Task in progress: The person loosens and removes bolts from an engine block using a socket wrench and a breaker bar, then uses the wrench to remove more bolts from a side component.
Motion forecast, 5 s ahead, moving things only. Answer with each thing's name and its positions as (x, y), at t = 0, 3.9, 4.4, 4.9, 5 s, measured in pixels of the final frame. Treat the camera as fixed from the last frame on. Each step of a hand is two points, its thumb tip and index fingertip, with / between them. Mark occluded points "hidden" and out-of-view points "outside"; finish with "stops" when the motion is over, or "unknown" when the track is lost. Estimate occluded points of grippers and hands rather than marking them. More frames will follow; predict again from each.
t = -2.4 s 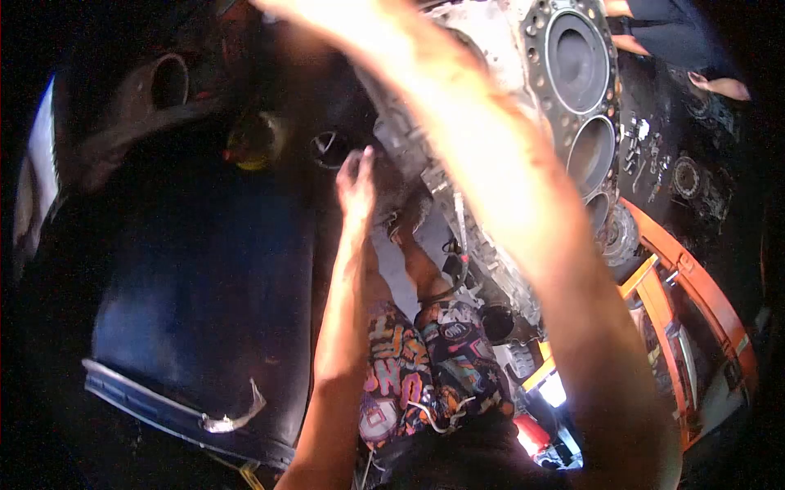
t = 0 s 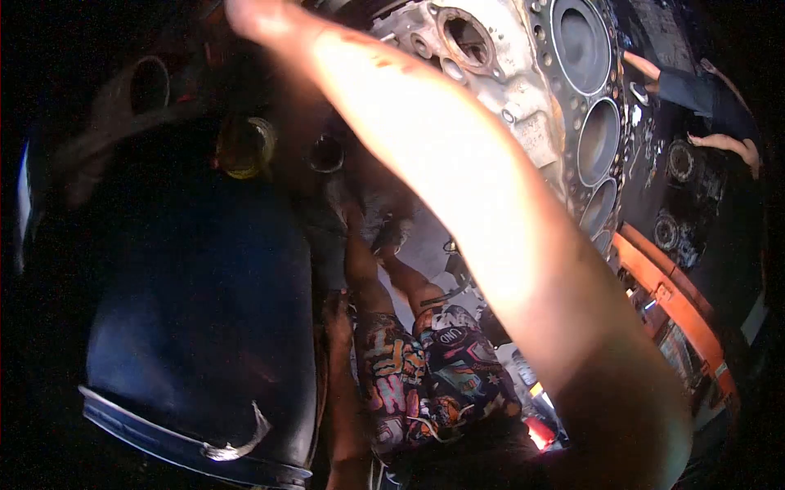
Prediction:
long steel breaker bar with socket: hidden (380, 171) (430, 281) (420, 230) (418, 223)
left hand: (344, 292)/(343, 290) (346, 303)/(346, 302) (364, 304)/(355, 300) (353, 306)/(350, 303) (349, 306)/(346, 303)
right hand: outside (333, 210)/(334, 207) (454, 388)/(459, 365) (240, 12)/(264, 12) (259, 76)/(269, 67)

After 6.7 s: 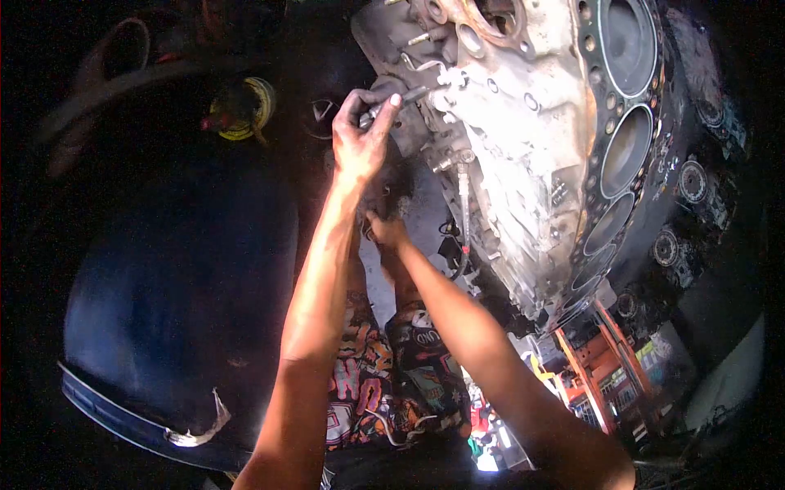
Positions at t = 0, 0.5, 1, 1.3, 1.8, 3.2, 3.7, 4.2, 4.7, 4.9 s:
long steel breaker bar with socket: (370, 165) (387, 138) (393, 117) (386, 116) (386, 144) hidden (361, 112) (415, 214) (404, 241) (376, 203)
left hand: (399, 101)/(388, 104) (419, 89)/(407, 89) (424, 89)/(408, 89) (403, 74)/(395, 83) (404, 70)/(400, 78) (329, 199)/(329, 201) (292, 207)/(307, 226) (424, 86)/(378, 77) (371, 86)/(374, 100) (365, 110)/(361, 119)
right hand: (365, 211)/(372, 211) (381, 186)/(387, 177) (367, 167)/(375, 152) (370, 170)/(379, 160) (387, 170)/(395, 174) (244, 50)/(251, 39) (305, 131)/(306, 130) (396, 336)/(417, 300) (453, 390)/(450, 292) (391, 268)/(404, 273)

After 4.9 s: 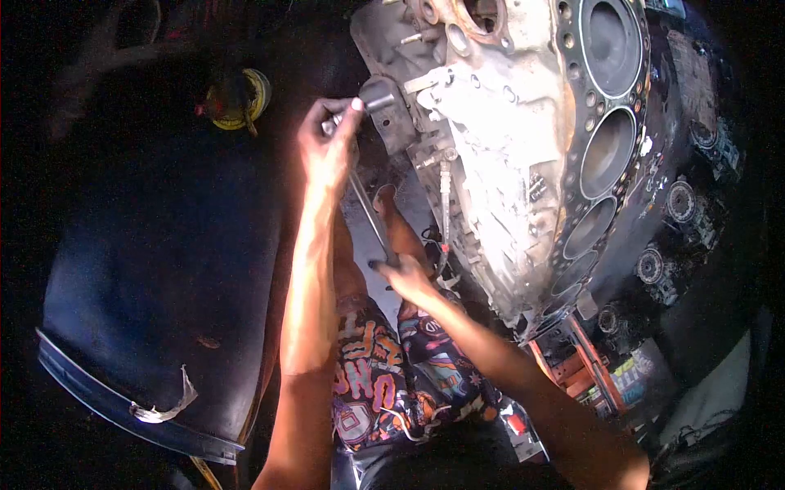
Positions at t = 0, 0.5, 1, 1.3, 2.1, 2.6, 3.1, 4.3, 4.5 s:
long steel breaker bar with socket: (363, 196) (385, 143) (391, 146) (386, 143) (394, 142) (390, 138) (387, 192) hidden hidden
left hand: (359, 103)/(355, 112) (411, 132)/(400, 125) (421, 131)/(409, 125) (419, 123)/(407, 122) (395, 116)/(392, 137) (391, 114)/(387, 135) (381, 112)/(386, 123) unknown
right hand: (374, 263)/(386, 270) (353, 175)/(366, 165) (356, 179)/(368, 174) (357, 178)/(367, 176) (377, 170)/(381, 174) (376, 174)/(377, 174) (390, 214)/(394, 210) unknown

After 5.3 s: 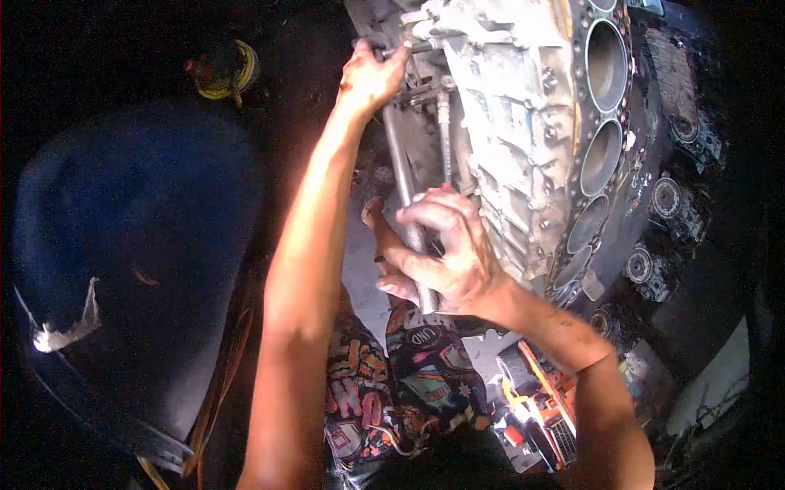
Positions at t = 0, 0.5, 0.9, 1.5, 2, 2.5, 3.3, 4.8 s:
long steel breaker bar with socket: (402, 169) (418, 173) (389, 213) (357, 270) (405, 197) (408, 176) (410, 152) (407, 162)
left hand: (404, 44)/(368, 52) (389, 45)/(384, 57) (352, 108)/(350, 124) (303, 240)/(291, 253) (429, 152)/(425, 150) (428, 135)/(434, 134) (430, 121)/(431, 118) (433, 131)/(431, 143)
right hand: (388, 282)/(403, 256) (421, 254)/(428, 239) (418, 283)/(425, 283) (412, 285)/(417, 278) (394, 233)/(396, 235) (384, 191)/(387, 188) (376, 176)/(382, 172) (382, 200)/(388, 196)

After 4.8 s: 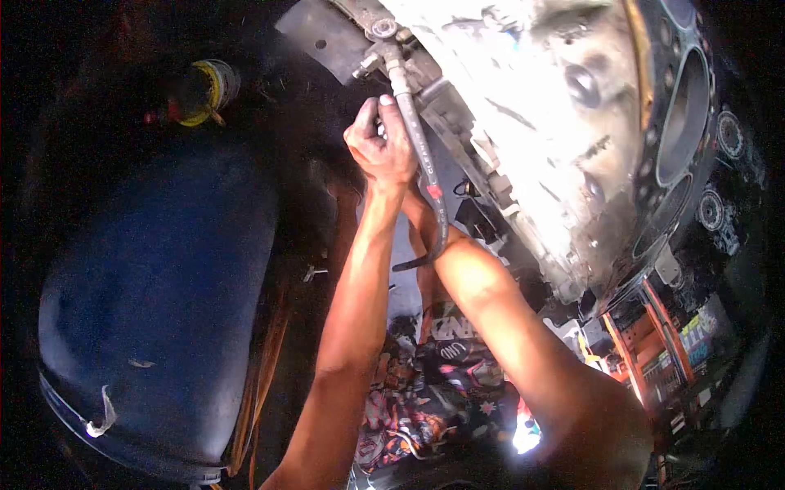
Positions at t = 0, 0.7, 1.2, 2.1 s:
long steel breaker bar with socket: (390, 137) (380, 151) (395, 114) (394, 131)
left hand: (384, 98)/(392, 114) (370, 103)/(380, 125) (348, 96)/(354, 109) (339, 113)/(328, 107)
right hand: (382, 183)/(394, 173) (390, 165)/(401, 155) (402, 163)/(414, 153) (414, 186)/(428, 173)

